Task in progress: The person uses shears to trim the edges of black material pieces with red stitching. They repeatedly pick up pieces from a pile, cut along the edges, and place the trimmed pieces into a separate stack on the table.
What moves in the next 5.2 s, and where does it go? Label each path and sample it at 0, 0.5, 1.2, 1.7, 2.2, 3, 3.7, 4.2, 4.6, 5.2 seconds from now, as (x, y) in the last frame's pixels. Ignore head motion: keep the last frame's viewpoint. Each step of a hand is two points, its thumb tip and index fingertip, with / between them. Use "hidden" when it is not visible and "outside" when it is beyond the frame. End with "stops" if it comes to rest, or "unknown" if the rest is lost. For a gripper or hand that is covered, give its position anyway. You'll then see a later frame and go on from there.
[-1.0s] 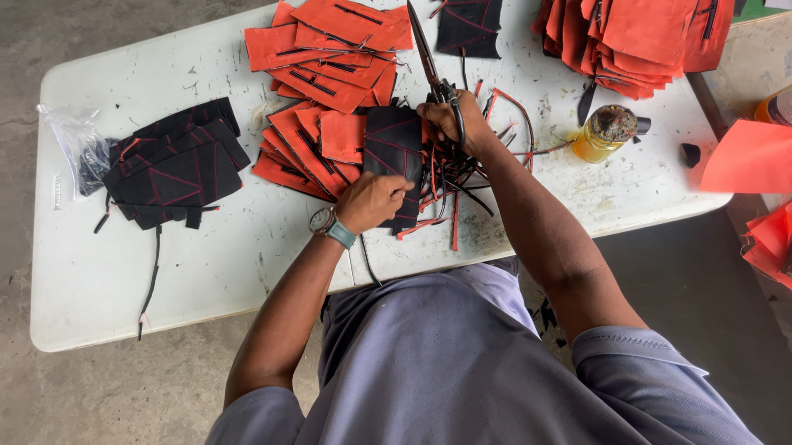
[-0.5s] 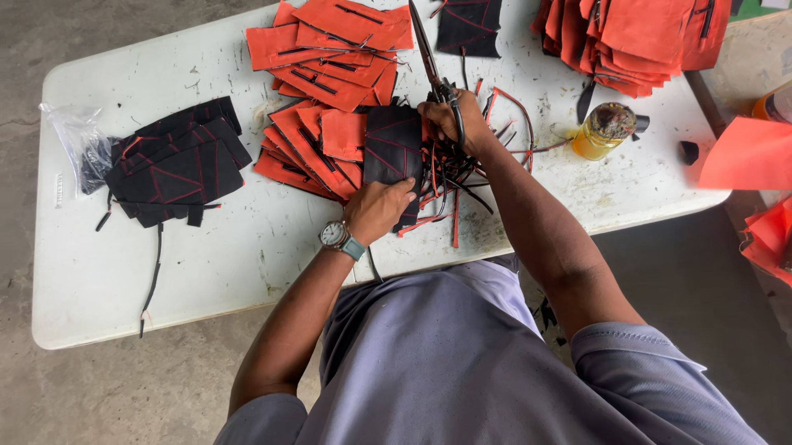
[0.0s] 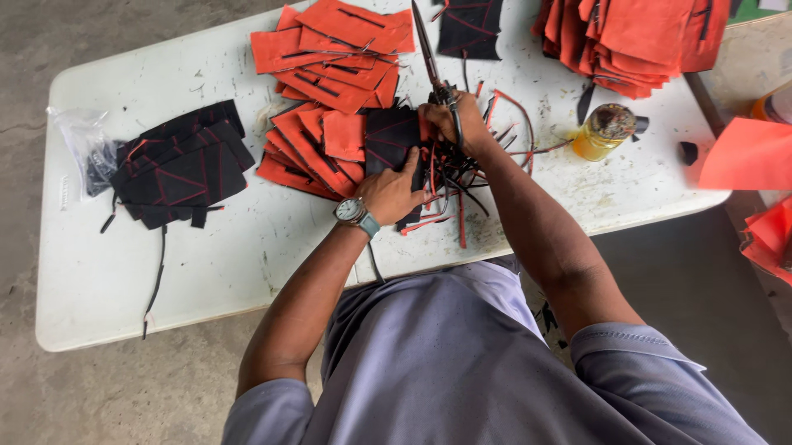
left hand: (426, 196)/(410, 149) (406, 177)/(395, 164) (420, 186)/(415, 155) (413, 162)/(408, 157) (415, 174)/(405, 156) (415, 170)/(409, 154) (414, 172)/(409, 152) (413, 162)/(405, 151) (412, 182)/(415, 167) (403, 173)/(370, 136)

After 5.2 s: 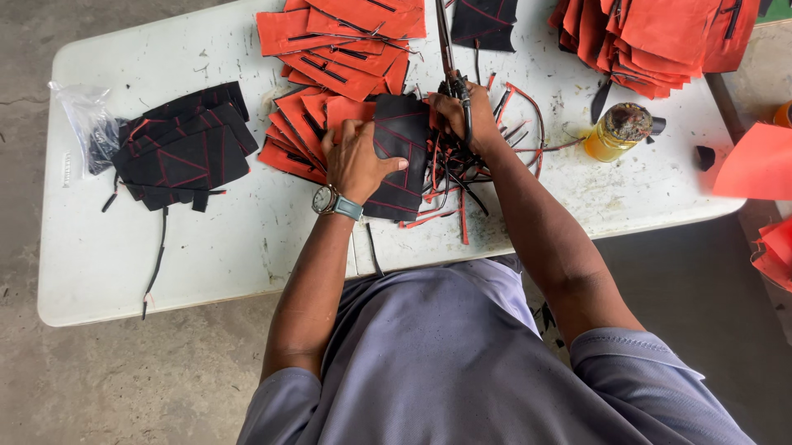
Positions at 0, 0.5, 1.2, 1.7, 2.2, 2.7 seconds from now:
metal shears: (450, 72) (450, 80) (474, 69) (455, 67) (427, 94) (416, 90)
black fabric piece with red stitching: (397, 155) (188, 136) (168, 188) stops
orange fabric piece with black slit: (353, 111) (353, 111) (352, 153) (333, 167) (288, 199) (288, 199)
long black trimmed strip: (158, 261) (158, 261) (158, 261) (158, 261) (158, 261) (171, 209)
short black trimmed strip: (110, 199) (110, 199) (110, 199) (110, 199) (114, 219) (181, 230)
left hand: (403, 167)/(371, 128) (180, 135)/(133, 140) (372, 137)/(368, 126) (306, 146)/(303, 142) (111, 234)/(96, 225) (192, 256)/(164, 240)
right hand: (435, 98)/(439, 109) (433, 104)/(442, 113) (449, 97)/(453, 108) (435, 102)/(439, 102) (418, 117)/(434, 113) (406, 116)/(421, 113)

